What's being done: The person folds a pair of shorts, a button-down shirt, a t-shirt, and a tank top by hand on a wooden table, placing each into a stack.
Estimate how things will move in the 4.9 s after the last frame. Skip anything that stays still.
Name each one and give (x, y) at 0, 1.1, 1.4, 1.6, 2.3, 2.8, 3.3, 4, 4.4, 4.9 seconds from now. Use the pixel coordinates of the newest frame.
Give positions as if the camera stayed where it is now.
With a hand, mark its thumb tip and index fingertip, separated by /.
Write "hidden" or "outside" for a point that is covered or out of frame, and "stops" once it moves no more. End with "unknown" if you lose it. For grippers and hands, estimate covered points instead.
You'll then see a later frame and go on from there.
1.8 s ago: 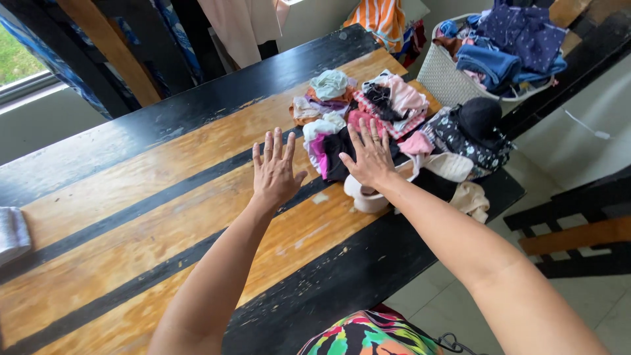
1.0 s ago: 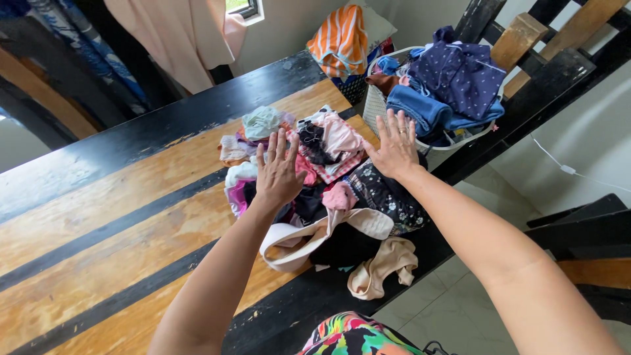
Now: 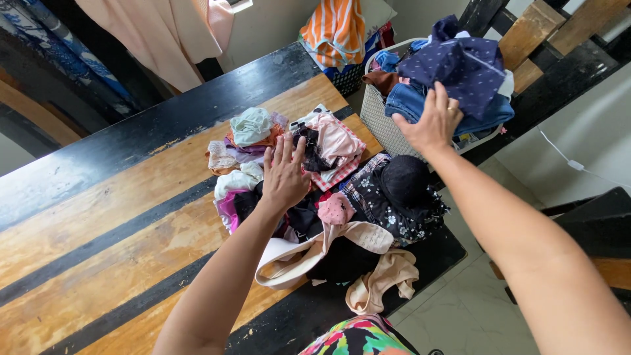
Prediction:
navy dotted button-down shirt: (456, 67) (435, 83) (430, 89) (391, 107) (160, 260) outside outside outside outside outside
left hand: (308, 176)/(301, 137) (298, 184)/(285, 166) (303, 180)/(292, 163) (303, 174)/(299, 163) (224, 246)/(218, 234) outside/(96, 349) outside outside outside outside
right hand: (395, 120)/(431, 92) (380, 145)/(402, 124) (362, 142)/(387, 118) (328, 150)/(346, 116) (217, 270)/(210, 274) (175, 303)/(175, 308) (185, 318)/(183, 318) (163, 325)/(166, 320) (243, 268)/(247, 264) (191, 293)/(200, 285)

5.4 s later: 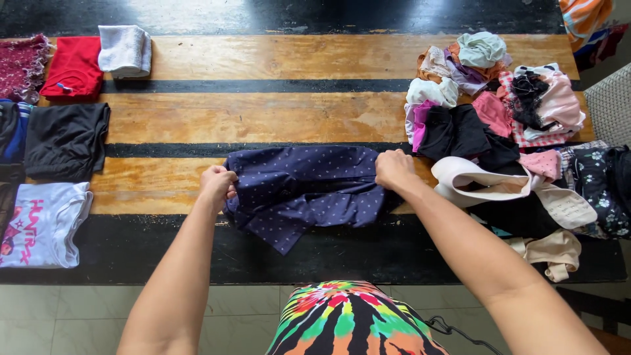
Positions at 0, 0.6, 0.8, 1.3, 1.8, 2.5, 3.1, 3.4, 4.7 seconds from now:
navy dotted button-down shirt: (304, 190) (308, 184) (308, 157) (310, 148) (281, 156) (272, 160) (230, 188) (233, 200) (287, 192)
left hand: (236, 176)/(230, 173) (239, 151)/(235, 145) (230, 141)/(219, 123) (288, 203)/(284, 172) (232, 207)/(237, 169) (212, 191)/(203, 190) (134, 143)/(151, 140) (115, 124)/(135, 128) (250, 234)/(254, 183)
right hand: (384, 177)/(381, 174) (375, 161)/(374, 158) (386, 122)/(391, 109) (386, 176)/(376, 166) (368, 202)/(366, 196) (318, 216)/(317, 195) (294, 225)/(285, 215) (298, 222)/(279, 211) (336, 187)/(335, 169)

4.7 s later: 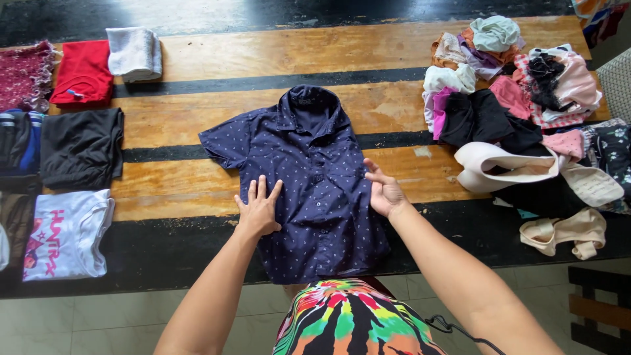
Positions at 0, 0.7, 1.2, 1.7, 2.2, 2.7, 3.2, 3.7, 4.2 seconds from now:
navy dotted button-down shirt: (314, 187) (301, 205) (301, 205) (302, 200) (306, 204) (303, 195) (300, 184) (302, 192) (298, 183)
left hand: (278, 232)/(279, 180) (250, 255)/(263, 200) (262, 216)/(260, 195) (253, 176)/(257, 175) (277, 119)/(269, 109) (283, 116)/(279, 115) (267, 108)/(266, 100) (267, 126)/(264, 120) (281, 111)/(284, 100)
right hand: (364, 180)/(360, 162) (368, 192)/(379, 162) (377, 172)/(379, 152) (389, 152)/(399, 139) (334, 120)/(333, 126) (308, 116)/(311, 116) (319, 94)/(325, 90) (314, 123)/(317, 122) (304, 119)/(288, 105)

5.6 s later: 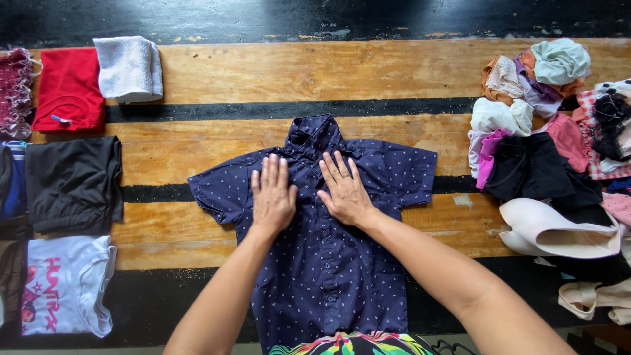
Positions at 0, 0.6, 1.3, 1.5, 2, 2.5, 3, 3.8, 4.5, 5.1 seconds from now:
navy dotted button-down shirt: (325, 235) (323, 238) (320, 252) (318, 254) (325, 262) (331, 269) (339, 273) (339, 278) (340, 282) (338, 265)
left hand: (293, 185)/(279, 158) (267, 226)/(245, 202) (272, 295)/(264, 271) (263, 304)/(249, 283) (264, 353)/(262, 328) outside/(316, 348) (344, 348)/(350, 343) (274, 350)/(267, 343) (278, 354)/(280, 338) (282, 315)/(285, 306)
right hand: (319, 193)/(323, 161) (351, 210)/(360, 180) (368, 271)/(371, 246) (375, 279)/(386, 258) (397, 333)/(396, 312) (404, 350)/(405, 340) (419, 337)/(415, 331) outside/(352, 352) (366, 338)/(366, 315) (370, 306)/(378, 303)

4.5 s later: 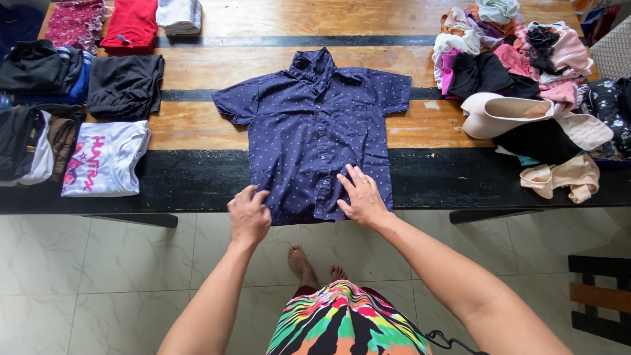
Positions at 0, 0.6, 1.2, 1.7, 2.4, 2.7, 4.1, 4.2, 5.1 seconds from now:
navy dotted button-down shirt: (317, 138) (318, 140) (317, 140) (327, 133) (337, 110) (353, 42) (269, 134) (267, 130) (249, 119)
left hand: (261, 207)/(264, 193) (268, 180)/(271, 174) (288, 104)/(291, 93) (323, 74)/(337, 58) (312, 37)/(313, 32) outside (205, 132)/(209, 129) (210, 127)/(208, 116) (253, 143)/(252, 114)
right hand: (340, 201)/(340, 174) (345, 183)/(353, 184) (375, 162)/(382, 162) (373, 171)/(373, 170) (405, 128)/(405, 128) (422, 78)/(422, 75) (348, 138)/(357, 138) (341, 140)/(350, 144) (298, 124)/(288, 126)

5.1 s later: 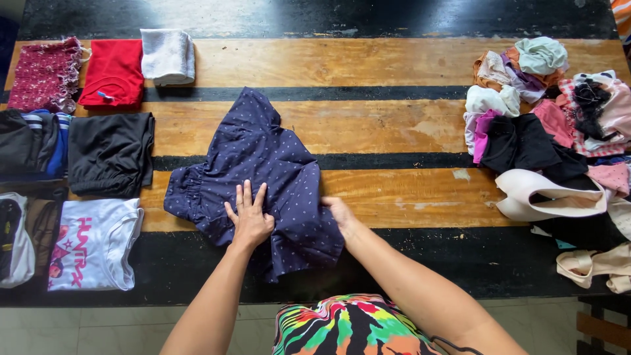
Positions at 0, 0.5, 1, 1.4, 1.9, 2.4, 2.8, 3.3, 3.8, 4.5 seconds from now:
navy dotted button-down shirt: (261, 192) (271, 194) (288, 193) (299, 193) (342, 180) (348, 175) (351, 188) (355, 187) (356, 174) (352, 168)
left hand: (266, 219)/(263, 184) (266, 218)/(263, 184) (268, 220)/(263, 185) (285, 219)/(272, 191) (301, 221)/(302, 192) (274, 227)/(277, 226) (281, 253)/(279, 244) (283, 258)/(286, 252) (280, 180)/(288, 166) (267, 199)/(271, 189)
right hand: (316, 197)/(305, 198) (348, 206)/(351, 208) (397, 171)/(391, 182) (374, 209)/(384, 205) (423, 210)/(443, 199) (444, 225)/(454, 216) (439, 241)/(445, 237) (454, 238)/(451, 219) (448, 205)/(448, 202) (451, 207)/(448, 195)

